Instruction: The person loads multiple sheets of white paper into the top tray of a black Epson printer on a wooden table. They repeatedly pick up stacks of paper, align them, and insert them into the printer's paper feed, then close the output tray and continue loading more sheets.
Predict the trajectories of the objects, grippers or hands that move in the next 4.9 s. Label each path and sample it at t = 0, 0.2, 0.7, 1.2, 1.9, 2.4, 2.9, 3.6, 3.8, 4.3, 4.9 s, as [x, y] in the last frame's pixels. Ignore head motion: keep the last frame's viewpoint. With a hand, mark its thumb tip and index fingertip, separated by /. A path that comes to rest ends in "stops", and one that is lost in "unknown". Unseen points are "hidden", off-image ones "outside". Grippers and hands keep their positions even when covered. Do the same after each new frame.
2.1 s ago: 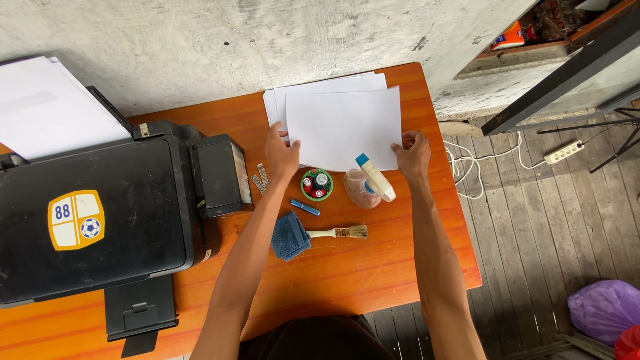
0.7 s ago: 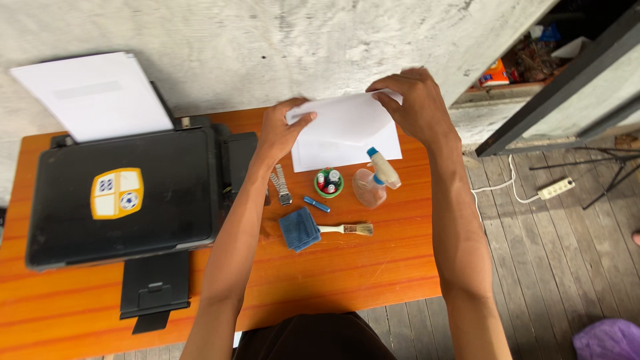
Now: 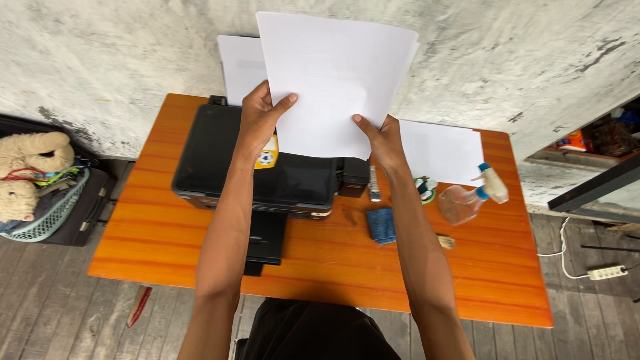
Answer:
stack of white paper sheets: [330, 85] [295, 90] [288, 103] [289, 92] [273, 56] [286, 75] [287, 76] [291, 82] [287, 79] [274, 74] [274, 74]
left hand: [296, 97]/[292, 86] [257, 104]/[258, 95] [239, 121]/[242, 112] [239, 112]/[243, 105] [228, 73]/[228, 71] [239, 93]/[237, 91] [237, 82]/[232, 88] [243, 90]/[238, 95] [237, 86]/[232, 86] [298, 107]/[294, 109] [443, 175]/[444, 168]
right hand: [354, 118]/[354, 122] [312, 116]/[316, 123] [298, 134]/[299, 134] [307, 113]/[305, 110] [290, 58]/[292, 68] [302, 92]/[308, 93] [307, 82]/[311, 83] [311, 92]/[316, 91] [310, 97]/[319, 92] [370, 146]/[368, 140] [474, 201]/[504, 190]

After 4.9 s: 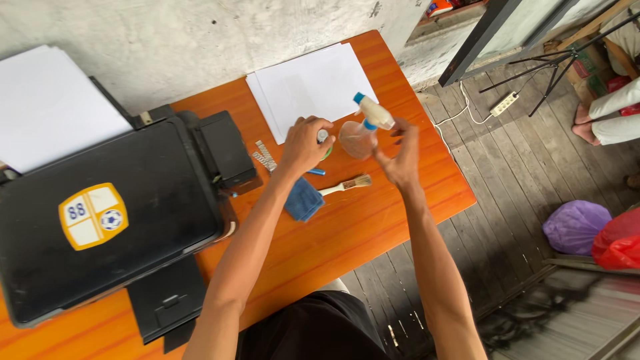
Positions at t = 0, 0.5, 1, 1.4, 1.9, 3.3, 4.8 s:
stack of faintly printed white sheets: [312, 90] [312, 90] [312, 90] [312, 90] [322, 87] [272, 88] [256, 253]
clear spray bottle with white and blue nozzle: [363, 131] [402, 114] [421, 111] [423, 119] stops
left hand: [332, 139]/[330, 129] [387, 129]/[390, 112] [407, 120]/[408, 102] [378, 98]/[377, 90] [302, 122]/[288, 111] [215, 101]/[215, 92] [216, 297]/[212, 286]
right hand: [375, 147]/[395, 122] [393, 132]/[408, 116] [414, 126]/[430, 105] [416, 130]/[420, 132] [355, 98]/[371, 77] [306, 73]/[303, 34] [292, 247]/[296, 235]

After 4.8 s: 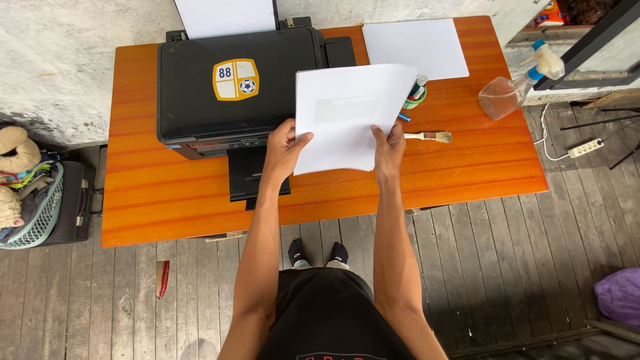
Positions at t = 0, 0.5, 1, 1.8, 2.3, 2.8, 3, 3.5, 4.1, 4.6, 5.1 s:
stack of faintly printed white sheets: [348, 118] [363, 122] [356, 111] outside outside outside outside outside outside outside outside
left hand: [312, 134]/[310, 128] [361, 126]/[360, 116] [326, 126]/[309, 102] outside outside outside outside outside outside outside outside
right hand: [375, 127]/[381, 119] [377, 130]/[398, 105] [389, 122]/[383, 112] outside outside outside outside outside outside outside outside

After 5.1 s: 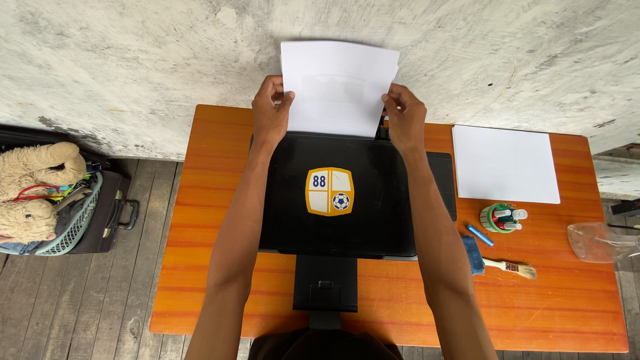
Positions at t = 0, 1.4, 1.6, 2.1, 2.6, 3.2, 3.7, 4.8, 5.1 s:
stack of faintly printed white sheets: [336, 90] [339, 92] [338, 92] [338, 94] [335, 95] [333, 94] [337, 95] [295, 91] [295, 91]
left hand: [293, 92]/[292, 86] [299, 119]/[296, 101] [300, 119]/[298, 103] [297, 121]/[297, 102] [295, 115]/[289, 115] [293, 110]/[288, 113] [296, 114]/[292, 114] [449, 140]/[442, 140] [498, 171]/[492, 163]
right hand: [385, 95]/[382, 87] [373, 119]/[378, 123] [372, 119]/[377, 124] [371, 122]/[378, 126] [378, 116]/[379, 117] [373, 123]/[379, 125] [373, 125]/[379, 129] [520, 165]/[518, 163] [556, 193]/[565, 182]

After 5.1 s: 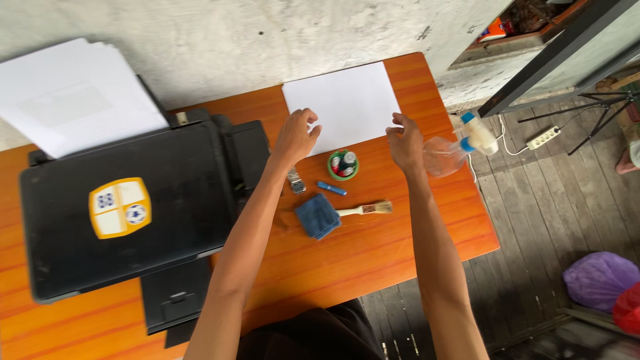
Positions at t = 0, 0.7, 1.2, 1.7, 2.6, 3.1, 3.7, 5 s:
stack of white paper sheets: [343, 106] [352, 101] [352, 91] [352, 65] [262, 283] [247, 309] [264, 275] outside
left hand: [321, 126]/[315, 120] [309, 140]/[298, 123] [309, 140]/[297, 125] [293, 115]/[278, 109] [181, 330]/[163, 303] [211, 322]/[209, 308] [233, 298]/[229, 282] outside
right hand: [387, 128]/[394, 114] [389, 120]/[403, 96] [398, 98]/[400, 96] [420, 81]/[423, 81] [304, 282]/[305, 280] [285, 293]/[285, 290] [300, 270]/[299, 263] [67, 96]/[79, 107]

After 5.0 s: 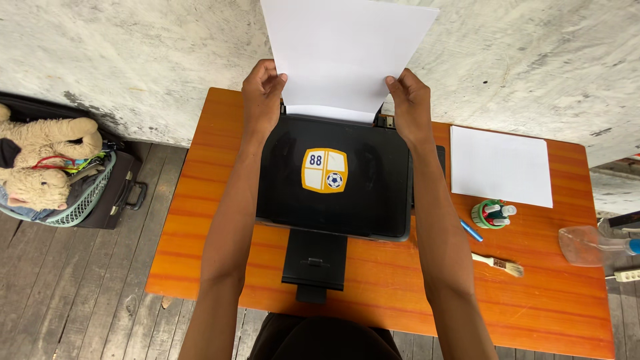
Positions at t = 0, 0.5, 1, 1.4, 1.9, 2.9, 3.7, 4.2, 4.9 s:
stack of white paper sheets: [340, 52] [344, 68] [344, 72] [344, 73] [344, 73] [343, 75] [345, 79] [329, 68] [329, 68]
left hand: [285, 75]/[286, 71] [299, 97]/[300, 93] [297, 104]/[296, 99] [295, 104]/[291, 92] [298, 75]/[295, 76] [310, 71]/[281, 56] [320, 90]/[288, 63] [408, 107]/[414, 100] [471, 172]/[466, 157]
right hand: [388, 78]/[383, 87] [383, 97]/[383, 98] [379, 101]/[380, 104] [379, 103]/[383, 104] [380, 101]/[383, 101] [381, 85]/[404, 65] [383, 87]/[402, 65] [491, 148]/[487, 140] [538, 191]/[562, 180]

